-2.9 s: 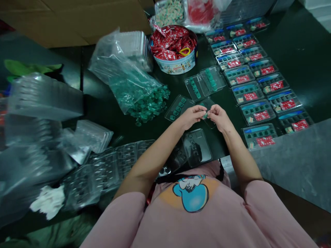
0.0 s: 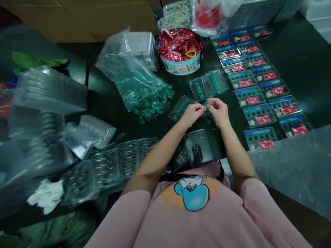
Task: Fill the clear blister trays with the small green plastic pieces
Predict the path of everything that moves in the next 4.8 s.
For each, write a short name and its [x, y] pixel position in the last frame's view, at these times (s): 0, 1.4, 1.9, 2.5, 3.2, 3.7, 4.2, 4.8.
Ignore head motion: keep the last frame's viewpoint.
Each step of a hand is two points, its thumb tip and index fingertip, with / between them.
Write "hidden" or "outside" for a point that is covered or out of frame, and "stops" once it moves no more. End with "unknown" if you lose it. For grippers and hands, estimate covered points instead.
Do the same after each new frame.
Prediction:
small green plastic piece: [206, 104] [189, 103] [185, 112] [160, 129] [184, 113] [180, 109] [187, 122] [205, 113]
left hand: [204, 110]/[205, 112] [187, 106]/[188, 105] [184, 115]/[184, 119] [161, 134]/[163, 134] outside outside [187, 125]/[187, 121] [203, 115]/[204, 110]
right hand: [207, 105]/[207, 101] [192, 98]/[192, 98] [186, 108]/[186, 109] [160, 132]/[165, 121] [180, 117]/[187, 108] [181, 111]/[185, 107] [187, 126]/[189, 121] [207, 113]/[212, 110]

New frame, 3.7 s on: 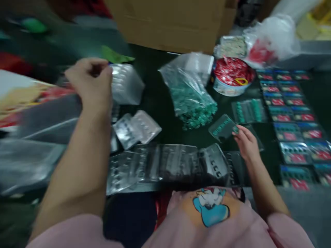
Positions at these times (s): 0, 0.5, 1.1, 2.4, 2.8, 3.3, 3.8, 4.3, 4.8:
small green plastic piece: [235, 130] [240, 144] [255, 139] hidden hidden hidden hidden hidden hidden
left hand: [120, 75]/[120, 71] [241, 147]/[239, 142] [251, 140]/[253, 135] [251, 134]/[251, 134] [250, 132]/[251, 132] [249, 133]/[250, 135] [213, 121]/[215, 121] [217, 119]/[219, 118] [249, 136]/[253, 135]
right hand: [239, 133]/[239, 128] [241, 148]/[242, 143] [259, 140]/[262, 138] [259, 134]/[257, 133] stops

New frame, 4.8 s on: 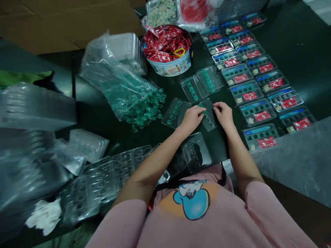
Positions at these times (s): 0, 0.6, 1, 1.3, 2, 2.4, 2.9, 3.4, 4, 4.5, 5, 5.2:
small green plastic piece: hidden hidden hidden hidden [201, 110] [205, 112] [209, 111] hidden hidden hidden hidden hidden
small green plastic piece: hidden hidden hidden hidden hidden hidden hidden hidden hidden [182, 106] [201, 122] [205, 118]
left hand: [202, 114]/[207, 111] [208, 117]/[211, 117] [161, 109]/[165, 108] [161, 108]/[163, 109] [204, 111]/[199, 110] [206, 111]/[204, 110] [210, 116]/[209, 112] [210, 121]/[211, 122] [172, 109]/[177, 108] [181, 111]/[182, 104] [202, 126]/[197, 121] [206, 123]/[200, 117]
right hand: [215, 108]/[213, 106] [215, 109]/[213, 107] [215, 109]/[213, 107] [215, 108]/[213, 107] [200, 115]/[202, 112] [207, 114]/[208, 112] [217, 111]/[217, 110] [221, 112]/[220, 112] [220, 115]/[220, 114] [203, 115]/[201, 111] [201, 125]/[203, 123] [205, 121]/[208, 122]

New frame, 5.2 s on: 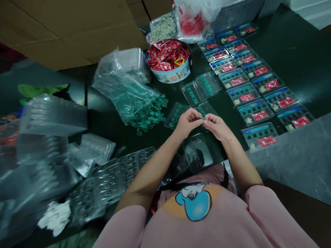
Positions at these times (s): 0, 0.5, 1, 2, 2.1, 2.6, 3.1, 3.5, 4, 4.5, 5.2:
clear blister tray, partly filled with green pieces: [206, 112] [209, 116] [207, 113] [213, 108] [216, 106] [212, 113] [195, 87] [187, 92] stops
clear blister tray with a row of green pieces: [176, 116] [176, 116] [176, 116] [176, 116] [176, 116] [176, 116] [176, 116] [173, 120] [172, 121] [195, 89] [196, 89]
left hand: [205, 122]/[199, 118] [207, 118]/[209, 113] [212, 127]/[213, 125] [213, 127]/[218, 122] [208, 126]/[212, 120] [154, 121]/[156, 116] [169, 120]/[171, 116] [158, 129]/[161, 126] [163, 124]/[164, 118] [179, 101]/[175, 97] [165, 137]/[168, 131]
right hand: [203, 121]/[206, 123] [219, 114]/[220, 115] [220, 116]/[220, 116] [227, 104]/[224, 100] [228, 100]/[226, 96] [223, 108]/[222, 104] [203, 83]/[201, 78] [185, 118]/[182, 119] [182, 126]/[179, 128] [190, 90]/[188, 93] [182, 140]/[180, 138]

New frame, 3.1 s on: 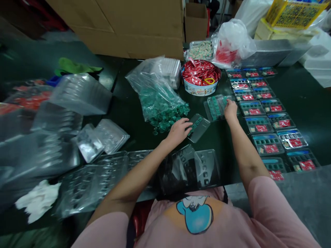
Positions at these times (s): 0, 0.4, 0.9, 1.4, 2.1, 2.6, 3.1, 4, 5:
clear blister tray with a row of green pieces: [198, 127] [194, 129] [196, 130] [219, 108] [223, 108] stops
clear blister tray with empty slots: [207, 167] [207, 167] [207, 167] [207, 167] [208, 166] [212, 160] [199, 138] [201, 137] [197, 140]
left hand: [190, 128]/[192, 125] [176, 133]/[179, 131] [185, 130]/[186, 125] [202, 113]/[198, 108] [181, 143]/[184, 137] [182, 149]/[188, 149] [180, 145]/[185, 143] [179, 125]/[183, 122] [178, 131]/[178, 128]
right hand: [227, 104]/[226, 99] [203, 130]/[200, 130] [202, 137]/[198, 139] [214, 107]/[211, 109] [197, 151]/[194, 148] [202, 142]/[202, 145] [186, 121]/[182, 119] [202, 128]/[198, 127] [192, 131]/[186, 131]

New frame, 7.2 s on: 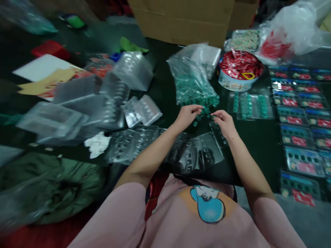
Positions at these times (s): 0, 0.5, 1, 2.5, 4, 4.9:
clear blister tray with empty slots: [219, 132] [219, 132] [219, 132] [223, 131] [223, 130] [226, 130]
small green plastic piece: [213, 116] [211, 122] [217, 123] hidden hidden hidden
left hand: [199, 114]/[204, 109] [104, 70]/[103, 62] [66, 49]/[69, 47] [212, 124]/[209, 121] [205, 126]/[207, 123] [225, 131]/[227, 128]
right hand: [215, 119]/[215, 115] [211, 121]/[213, 118] [216, 123]/[219, 121] [228, 125]/[226, 121] [234, 132]/[232, 131] [228, 132]/[230, 132]

